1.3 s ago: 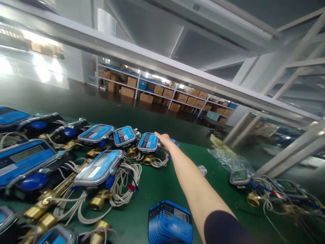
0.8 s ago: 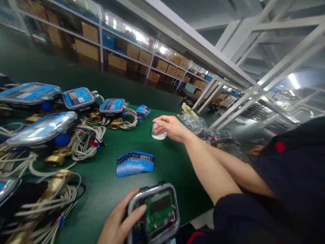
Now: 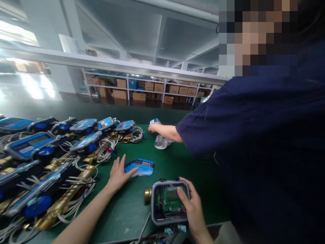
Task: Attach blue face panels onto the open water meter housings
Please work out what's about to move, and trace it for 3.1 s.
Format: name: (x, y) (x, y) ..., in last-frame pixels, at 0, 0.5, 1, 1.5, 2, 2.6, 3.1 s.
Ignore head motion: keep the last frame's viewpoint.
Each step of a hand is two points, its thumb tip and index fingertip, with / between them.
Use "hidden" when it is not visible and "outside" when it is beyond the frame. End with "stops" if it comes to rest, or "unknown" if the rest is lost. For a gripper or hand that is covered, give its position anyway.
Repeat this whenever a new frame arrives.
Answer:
open water meter housing with green circuit board: (170, 202) (170, 198) (172, 179) stops
stack of blue face panels: (140, 167) (166, 166) (163, 167) stops
curled white strip of labels: (162, 142) (162, 142) (162, 142) (165, 143) (168, 142) stops
left hand: (136, 168)/(124, 155) (168, 164)/(162, 156) (159, 148)/(158, 148) (168, 146)/(166, 143) (167, 148)/(168, 149) (170, 150)/(171, 151) (169, 149)/(170, 142)
right hand: (178, 185)/(179, 179) (180, 184)/(179, 177) (184, 155)/(178, 161) (171, 143)/(172, 138) (177, 145)/(178, 141) (179, 146)/(180, 142) (177, 148)/(177, 143)

